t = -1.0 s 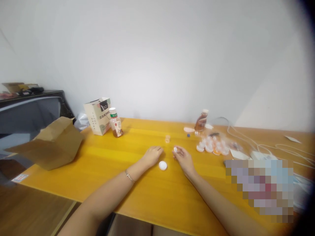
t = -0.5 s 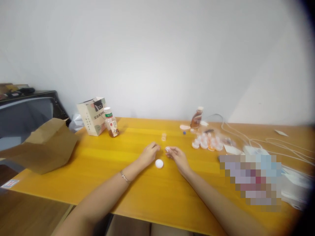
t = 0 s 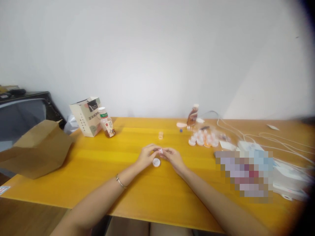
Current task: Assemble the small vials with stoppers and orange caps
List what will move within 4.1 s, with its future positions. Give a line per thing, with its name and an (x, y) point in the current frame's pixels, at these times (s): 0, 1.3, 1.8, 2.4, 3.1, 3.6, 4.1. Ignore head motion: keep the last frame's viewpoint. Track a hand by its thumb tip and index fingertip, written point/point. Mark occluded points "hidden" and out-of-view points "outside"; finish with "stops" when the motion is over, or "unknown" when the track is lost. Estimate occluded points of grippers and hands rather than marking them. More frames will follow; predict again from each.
small white stopper: (161, 151) (159, 148) (158, 149) (156, 152) (157, 156) (157, 156) (159, 154)
round white cap: (157, 162) (157, 162) (157, 162) (157, 160) (158, 159) (158, 159) (159, 156)
left hand: (160, 151)/(162, 149) (159, 149)/(158, 147) (161, 149)/(159, 146) (157, 152)/(155, 151) (157, 156)/(158, 156) (157, 156)/(159, 156) (161, 141)/(161, 132)
right hand: (162, 150)/(161, 150) (161, 150)/(161, 150) (161, 149)/(160, 152) (156, 164)/(156, 159) (156, 162)/(157, 160) (156, 162)/(157, 159) (158, 160)/(158, 155)

